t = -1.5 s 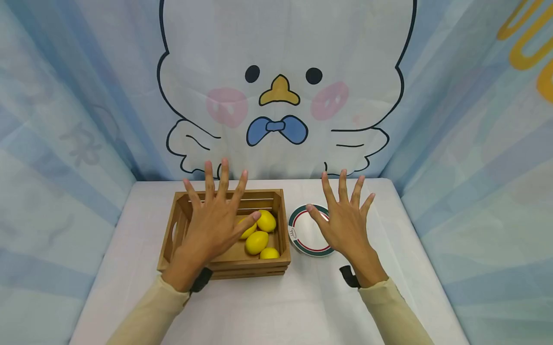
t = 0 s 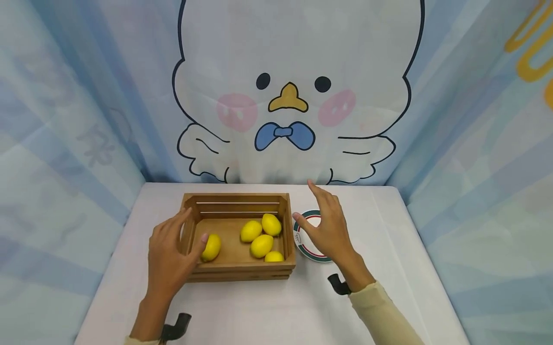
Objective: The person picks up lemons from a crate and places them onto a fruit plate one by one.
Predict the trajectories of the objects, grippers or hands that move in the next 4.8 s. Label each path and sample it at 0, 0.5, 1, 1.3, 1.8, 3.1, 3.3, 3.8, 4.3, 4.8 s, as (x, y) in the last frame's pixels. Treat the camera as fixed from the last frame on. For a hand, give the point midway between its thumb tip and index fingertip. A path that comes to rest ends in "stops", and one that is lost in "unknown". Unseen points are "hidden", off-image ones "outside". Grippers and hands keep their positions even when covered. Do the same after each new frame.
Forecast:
left hand: (202, 221) (189, 240) (187, 242) stops
right hand: (302, 198) (286, 203) (273, 208) (264, 209) (255, 211) (237, 224) (238, 227) (237, 230) (242, 235) (246, 236)

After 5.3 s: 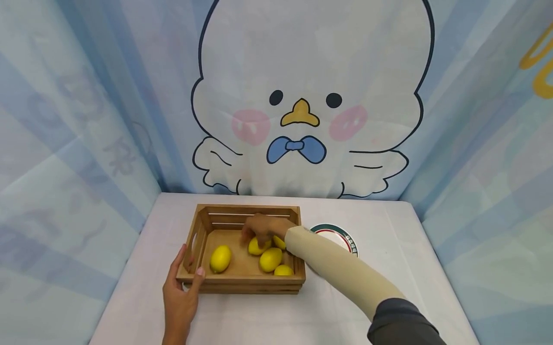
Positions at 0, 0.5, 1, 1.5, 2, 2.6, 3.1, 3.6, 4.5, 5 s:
yellow lemon: (258, 245) (257, 246) (251, 242) (248, 235) (246, 227) (261, 220) (277, 215) (291, 211) (308, 210) (314, 212)
right hand: (256, 243) (256, 246) (250, 243) (247, 238) (244, 230) (258, 220) (272, 216) (287, 212) (304, 211) (310, 211)

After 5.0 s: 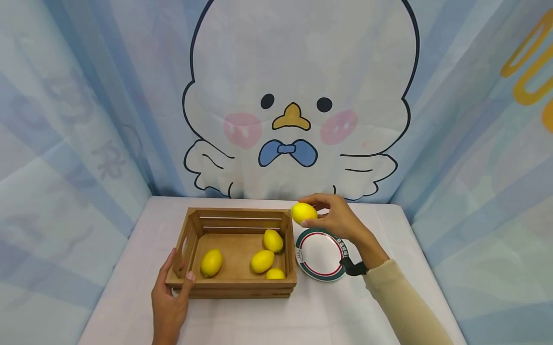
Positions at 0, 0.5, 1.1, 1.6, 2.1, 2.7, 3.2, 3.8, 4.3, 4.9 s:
yellow lemon: (304, 214) (311, 217) (318, 227) (319, 234) (319, 240) (319, 244) (318, 245) (314, 244) stops
right hand: (301, 213) (308, 215) (313, 223) (315, 230) (315, 237) (315, 240) (315, 240) (314, 241) (314, 236) (309, 216)

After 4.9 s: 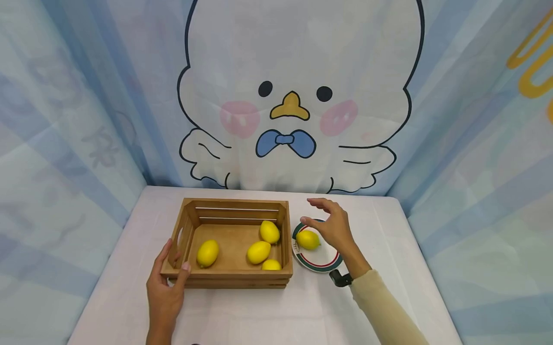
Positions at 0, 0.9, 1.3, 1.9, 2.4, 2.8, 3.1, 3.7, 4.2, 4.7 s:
right hand: (306, 209) (282, 201) (271, 201) (250, 201) (239, 204) (233, 206) (227, 209) (217, 213) (213, 215) (211, 223)

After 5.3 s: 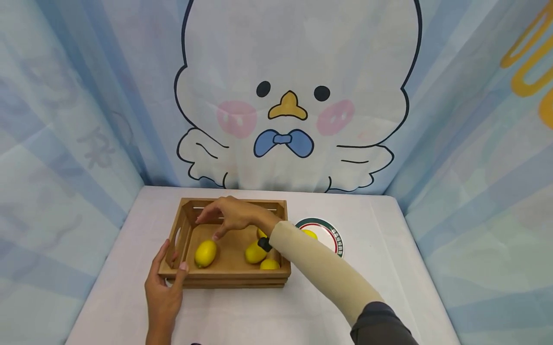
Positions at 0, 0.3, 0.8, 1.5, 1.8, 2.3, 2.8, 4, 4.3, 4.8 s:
yellow lemon: (206, 253) (206, 253) (206, 253) (206, 253) (204, 253) (204, 256) (203, 257) (203, 239) (205, 236) (212, 230)
right hand: (208, 231) (206, 234) (207, 240) (206, 249) (205, 250) (208, 251) (206, 258) (206, 241) (207, 236) (213, 231)

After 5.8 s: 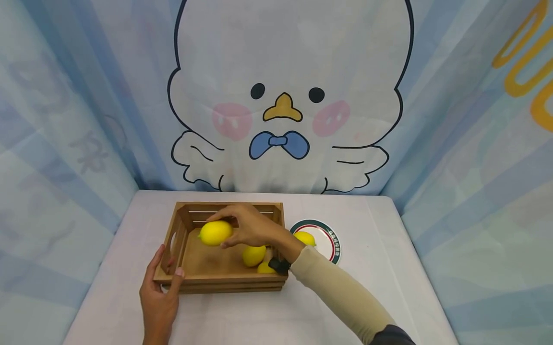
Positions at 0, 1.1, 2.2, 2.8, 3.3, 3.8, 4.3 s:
yellow lemon: (216, 233) (231, 227) (242, 221) (251, 219) (255, 222) (260, 225) (264, 228)
right hand: (216, 234) (232, 226) (243, 221) (252, 219) (256, 223) (260, 225) (265, 226)

